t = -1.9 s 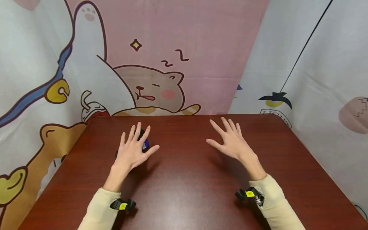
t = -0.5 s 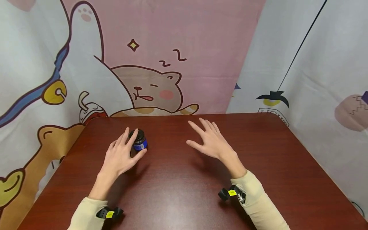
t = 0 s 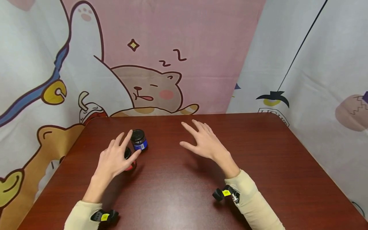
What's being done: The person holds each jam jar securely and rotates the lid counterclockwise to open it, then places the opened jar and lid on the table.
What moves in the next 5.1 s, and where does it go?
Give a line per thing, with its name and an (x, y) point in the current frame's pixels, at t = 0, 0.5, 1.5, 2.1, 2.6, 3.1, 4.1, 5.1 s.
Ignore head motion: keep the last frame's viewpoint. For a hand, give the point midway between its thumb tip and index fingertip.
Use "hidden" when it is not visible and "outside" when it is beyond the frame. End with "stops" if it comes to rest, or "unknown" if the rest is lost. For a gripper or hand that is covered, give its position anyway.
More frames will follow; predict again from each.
glass jam jar with red label: (130, 164) (130, 164) (130, 164) (130, 164) (131, 160) (131, 161) (131, 160) (145, 155)
black jar lid with white underside: (127, 153) (127, 153) (127, 153) (127, 153) (127, 153) (129, 154) (129, 152) (146, 146)
left hand: (139, 142) (137, 143) (134, 151) (134, 154) (135, 156) (139, 161) (139, 162) (154, 158)
right hand: (186, 133) (180, 135) (162, 141) (148, 148) (135, 153) (131, 156) (131, 155) (147, 150)

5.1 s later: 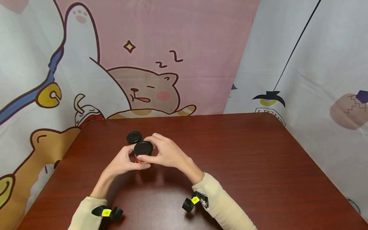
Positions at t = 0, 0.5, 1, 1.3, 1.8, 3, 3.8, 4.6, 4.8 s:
glass jam jar with red label: (143, 157) (151, 155) (159, 152) (165, 152) (174, 150) (182, 147) stops
black jar lid with white underside: (143, 148) (153, 146) (161, 144) (167, 143) (176, 142) (186, 139) (191, 136) stops
left hand: (152, 160) (161, 158) (169, 155) (174, 154) (183, 153) (192, 151) (192, 146) stops
right hand: (145, 152) (154, 150) (163, 147) (168, 146) (178, 145) (187, 142) (189, 137) stops

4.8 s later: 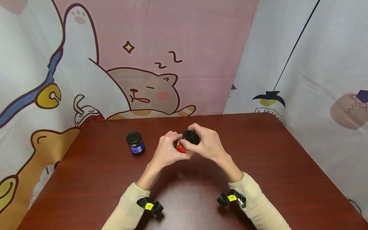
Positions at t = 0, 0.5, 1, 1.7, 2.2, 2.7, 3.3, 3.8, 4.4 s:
glass jam jar with red label: (183, 146) (182, 146) (182, 148) (182, 152) (183, 161) (181, 161) (181, 145) stops
black jar lid with white underside: (191, 137) (190, 139) (190, 141) (188, 143) (185, 147) (184, 147) (187, 136) (190, 136) (191, 138)
left hand: (194, 148) (194, 151) (193, 154) (193, 156) (191, 162) (190, 160) (192, 149) stops
right hand: (189, 137) (188, 139) (187, 142) (185, 146) (182, 150) (181, 149) (187, 135) (189, 137) (191, 138)

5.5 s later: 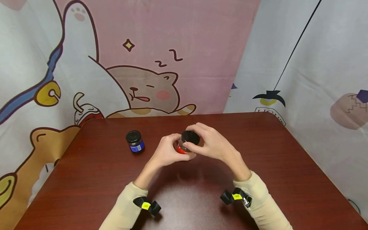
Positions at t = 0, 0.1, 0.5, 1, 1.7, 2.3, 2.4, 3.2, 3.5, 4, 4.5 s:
glass jam jar with red label: (184, 146) (184, 147) (183, 151) (182, 146) (181, 145) (180, 145) (180, 145) (180, 143) (179, 141) (179, 136) (178, 133)
black jar lid with white underside: (190, 137) (191, 138) (190, 141) (189, 137) (189, 137) (189, 138) (189, 138) (189, 133) (189, 130) (191, 126) (192, 123)
left hand: (194, 151) (195, 152) (195, 154) (193, 151) (188, 147) (189, 148) (189, 148) (189, 147) (187, 145) (186, 141) (185, 138)
right hand: (189, 140) (189, 140) (188, 143) (188, 136) (189, 137) (188, 139) (188, 140) (190, 135) (191, 133) (194, 129) (195, 125)

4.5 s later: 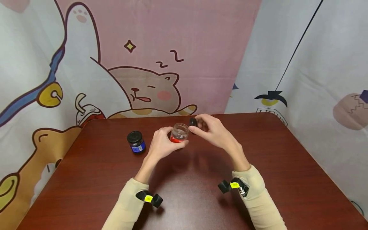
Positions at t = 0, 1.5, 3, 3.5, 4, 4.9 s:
glass jam jar with red label: (179, 134) (171, 132) (166, 136) stops
black jar lid with white underside: (193, 123) (189, 130) (183, 140) (181, 140) stops
left hand: (186, 138) (177, 135) (174, 139) (172, 138) (171, 137) (168, 129)
right hand: (196, 126) (191, 132) (187, 142) (186, 143) (185, 142) (186, 131)

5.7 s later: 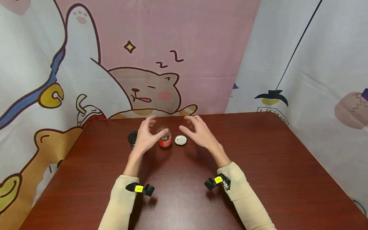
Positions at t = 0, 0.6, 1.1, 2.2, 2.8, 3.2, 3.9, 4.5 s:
left hand: (166, 124) (159, 123) (154, 123) (139, 124) (133, 128) (130, 133) (135, 141) (138, 145)
right hand: (186, 123) (180, 121) (174, 122) (158, 127) (148, 132) (143, 135) (140, 138) (139, 138)

